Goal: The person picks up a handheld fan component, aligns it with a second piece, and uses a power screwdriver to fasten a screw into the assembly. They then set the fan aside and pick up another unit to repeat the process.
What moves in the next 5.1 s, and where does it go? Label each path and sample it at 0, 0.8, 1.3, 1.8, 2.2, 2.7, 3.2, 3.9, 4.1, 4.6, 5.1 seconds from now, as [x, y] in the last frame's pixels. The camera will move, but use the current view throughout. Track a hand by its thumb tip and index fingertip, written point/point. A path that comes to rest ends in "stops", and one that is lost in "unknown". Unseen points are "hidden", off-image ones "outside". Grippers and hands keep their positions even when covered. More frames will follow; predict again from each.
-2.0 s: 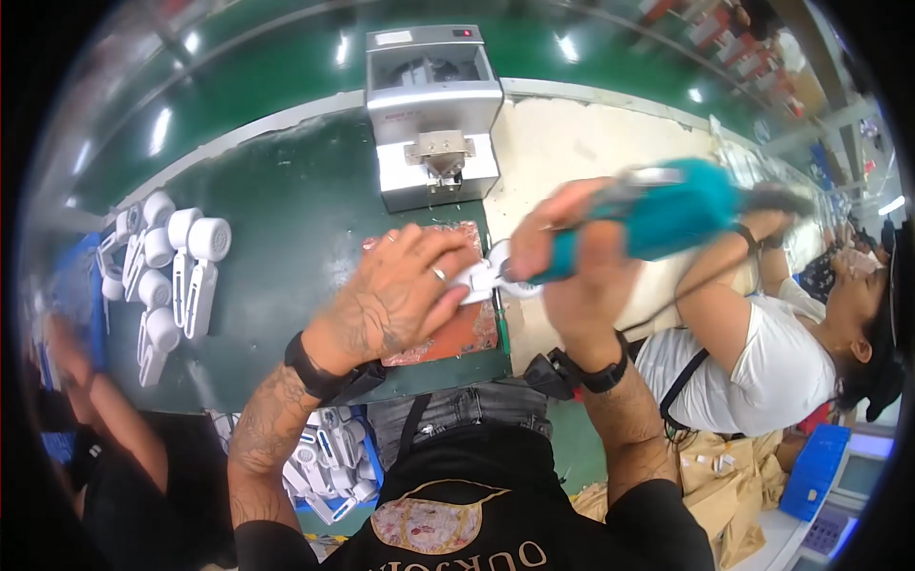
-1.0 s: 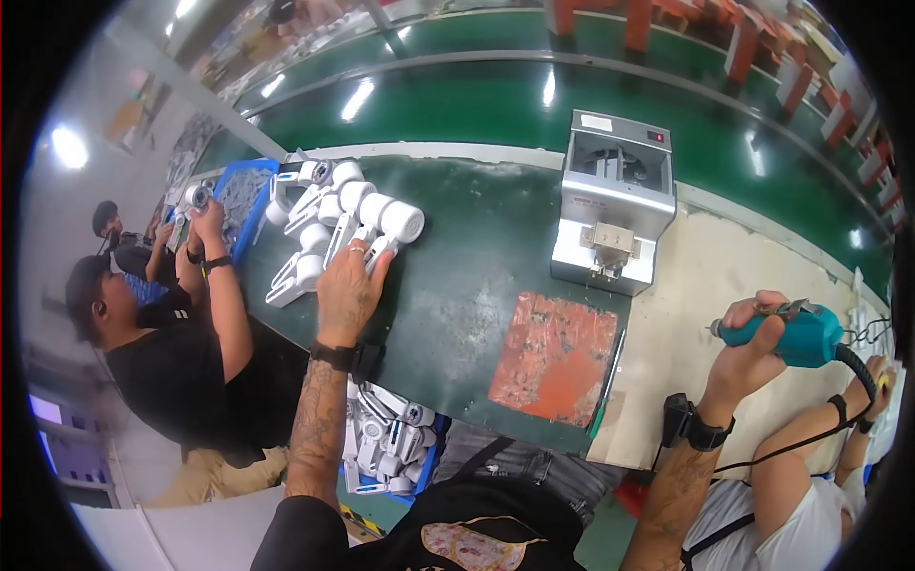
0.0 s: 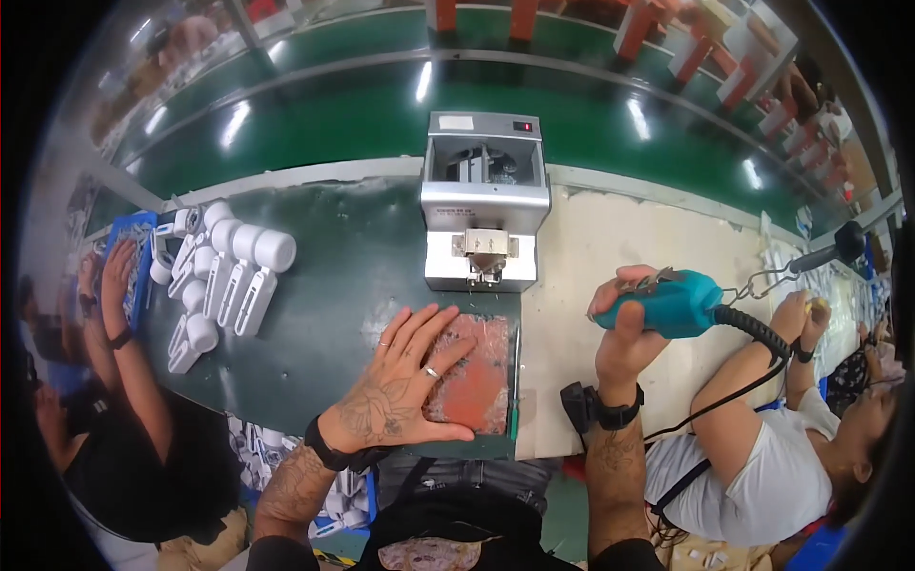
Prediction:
teal power screwdriver: [663, 307] [651, 312] [636, 326] [634, 323] [634, 322] [629, 321] stops
left hand: [473, 436]/[478, 342] [404, 243]/[409, 248] [416, 261]/[418, 266] stops
right hand: [629, 306]/[626, 270] [614, 318]/[611, 279] [585, 330]/[600, 282] [582, 327]/[594, 281] [579, 326]/[596, 280] [567, 326]/[589, 281] [579, 328]/[584, 282] [573, 326]/[582, 283] [570, 324]/[581, 283] [562, 322]/[582, 282] [561, 322]/[580, 283]

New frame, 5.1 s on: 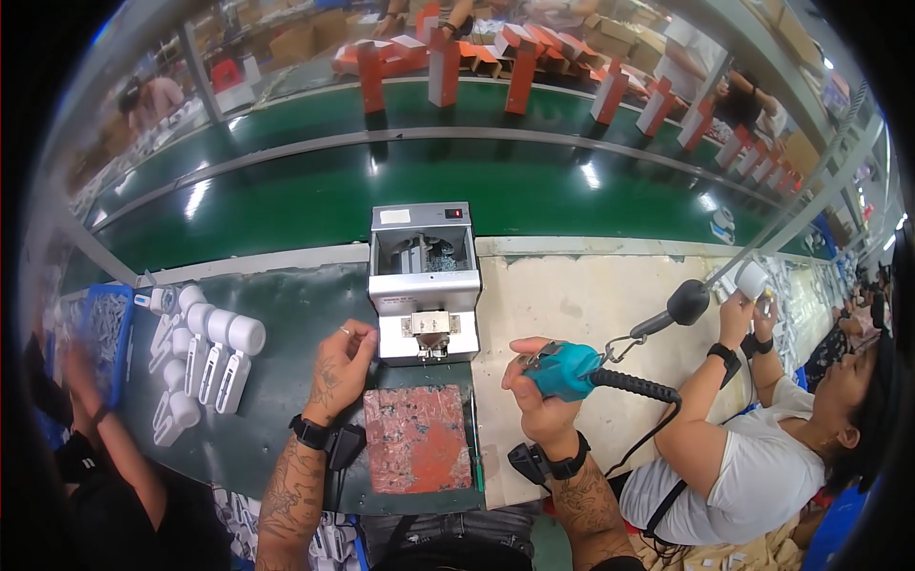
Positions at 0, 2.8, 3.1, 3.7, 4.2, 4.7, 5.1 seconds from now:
teal power screwdriver: [563, 371] [559, 372] [559, 372] [558, 371] [566, 366] [567, 355] [585, 343]

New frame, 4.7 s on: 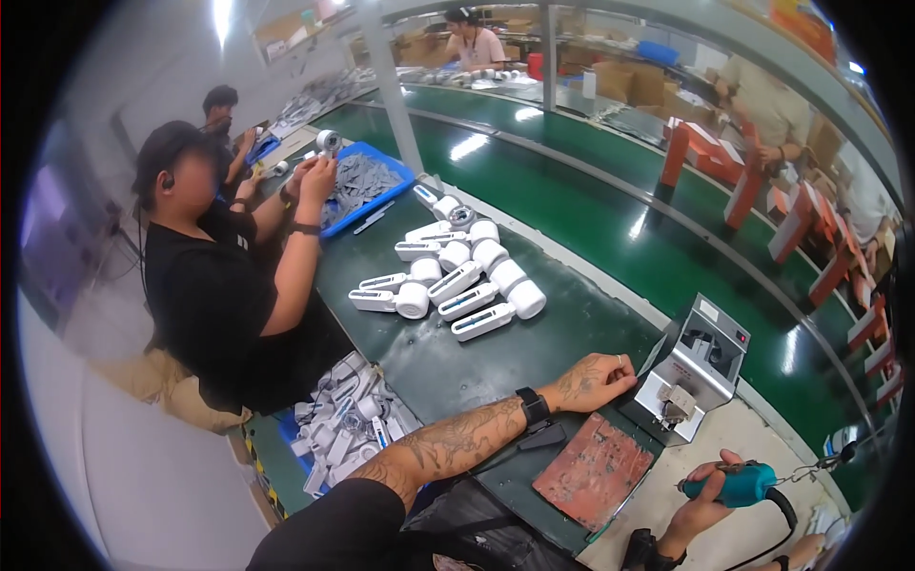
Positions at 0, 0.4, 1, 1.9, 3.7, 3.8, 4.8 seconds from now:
teal power screwdriver: [733, 485] [745, 486] [747, 493] [714, 485] [722, 561] [722, 558] [724, 490]
white handheld fan: hidden hidden hidden hidden [662, 495] [657, 495] [631, 495]
left hand: [634, 380]/[627, 379] [638, 383]/[630, 382] [642, 383]/[635, 385] [613, 376]/[609, 380] [649, 500]/[660, 487] [639, 498]/[651, 485] [626, 501]/[636, 478]
right hand: [720, 469]/[727, 455] [733, 469]/[739, 454] [742, 476]/[745, 457] [689, 469]/[710, 454] [719, 567]/[713, 520] [721, 566]/[711, 516] [715, 497]/[703, 454]

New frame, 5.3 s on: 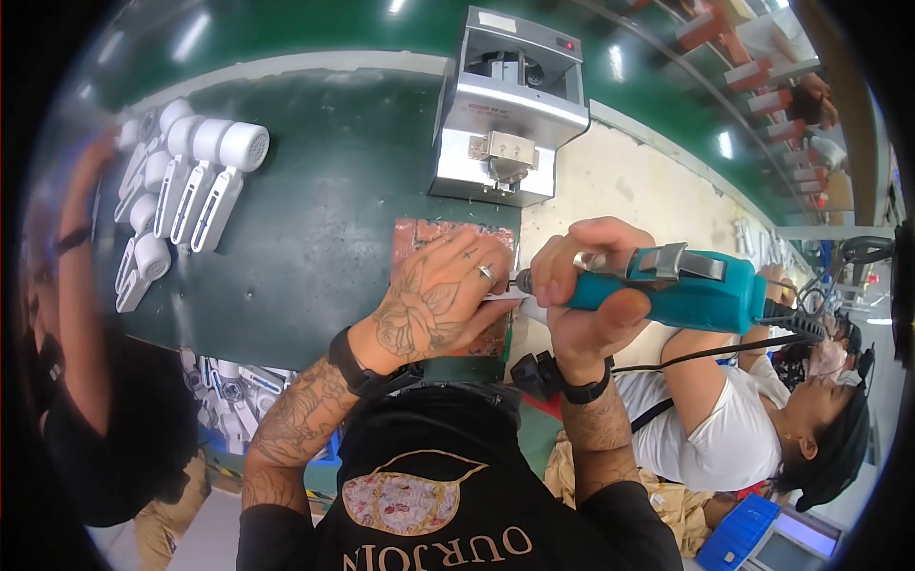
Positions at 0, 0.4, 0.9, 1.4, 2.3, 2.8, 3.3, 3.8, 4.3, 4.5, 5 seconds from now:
teal power screwdriver: [658, 287] [656, 287] [670, 274] [684, 171] [652, 175] [649, 230] [632, 218] [616, 114] [651, 260] [648, 268] [630, 262]
white handheld fan: [512, 295] [512, 297] [516, 292] [519, 267] [516, 269] [511, 271] [509, 269] [501, 261] stops
left hand: [509, 305]/[501, 276] [508, 308]/[500, 280] [513, 298]/[509, 269] [510, 284]/[511, 246] [510, 285]/[506, 249] [506, 287]/[508, 248] [505, 284]/[503, 250] [485, 272]/[497, 241] stops
right hand: [646, 319]/[580, 219] [645, 320]/[575, 219] [681, 302]/[602, 213] [679, 165]/[608, 120] [617, 170]/[569, 144] [623, 239]/[575, 190] [587, 216]/[561, 215] [569, 97]/[544, 102] [623, 278]/[576, 211] [623, 287]/[575, 222] [578, 269]/[557, 249]

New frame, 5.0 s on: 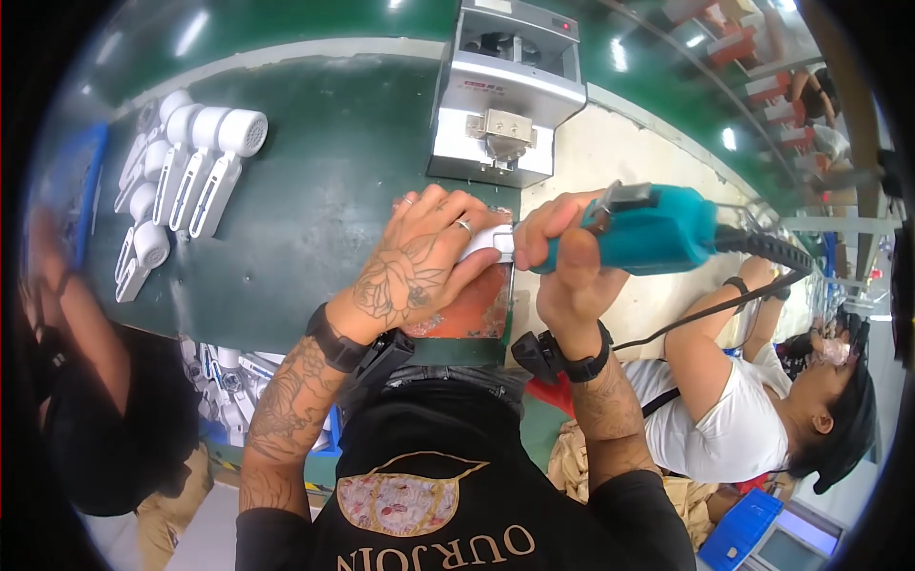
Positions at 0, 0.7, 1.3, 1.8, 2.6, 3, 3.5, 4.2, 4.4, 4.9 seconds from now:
teal power screwdriver: [629, 233] [699, 195] [665, 199] [656, 202] [653, 197] [654, 195] [661, 194] [717, 353] [716, 367] [680, 278]
white handheld fan: [497, 243] [488, 272] [394, 213] [382, 215] [307, 214] [305, 203] [257, 167] [245, 185] stops
white handheld fan: hidden hidden hidden hidden hidden hidden hidden [667, 201] [664, 195] [504, 260]
left hand: [488, 256]/[500, 220] [448, 299]/[473, 274] [372, 247]/[360, 216] [376, 247]/[344, 202] [300, 232]/[296, 231] [303, 234]/[278, 224] [253, 197]/[227, 186] [675, 230]/[654, 196] [666, 209]/[649, 185] [488, 286]/[481, 281]
right hand: [575, 238]/[554, 222] [693, 168]/[670, 158] [648, 185]/[629, 158] [655, 187]/[629, 159] [645, 191]/[624, 160] [642, 192]/[621, 160] [622, 186]/[617, 167] [657, 342]/[652, 297] [641, 351]/[659, 315] [643, 267]/[651, 231]

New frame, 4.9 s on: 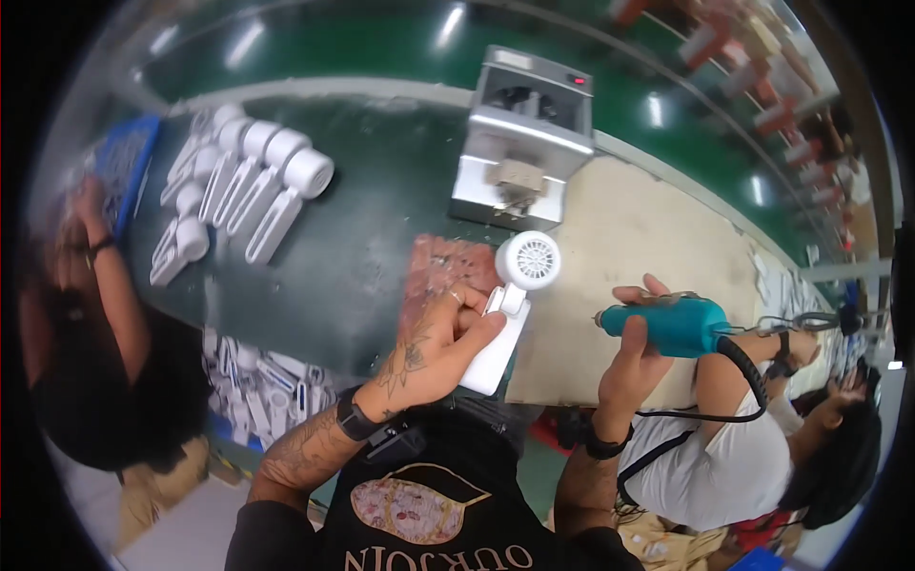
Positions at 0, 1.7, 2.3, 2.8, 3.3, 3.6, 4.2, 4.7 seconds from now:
teal power screwdriver: [668, 324] [566, 276] stops
white handheld fan: [510, 300] [486, 351] stops
white plastic handle cover: [493, 347] [535, 393] [503, 413] [497, 410] [508, 406] [529, 390] [533, 397] [542, 381]
left hand: [493, 322]/[488, 317] [456, 345]/[509, 338] [460, 349]/[513, 342] [466, 350]/[513, 343] [476, 351]/[524, 347] [470, 347]/[514, 343] [482, 362]/[518, 348] [493, 378]/[517, 354]
right hand: [637, 313]/[651, 280] [520, 399]/[538, 350] [502, 405]/[494, 371] [507, 403]/[474, 368] [499, 403]/[490, 375] [517, 395]/[515, 352] [506, 392]/[518, 358] [511, 393]/[536, 339]

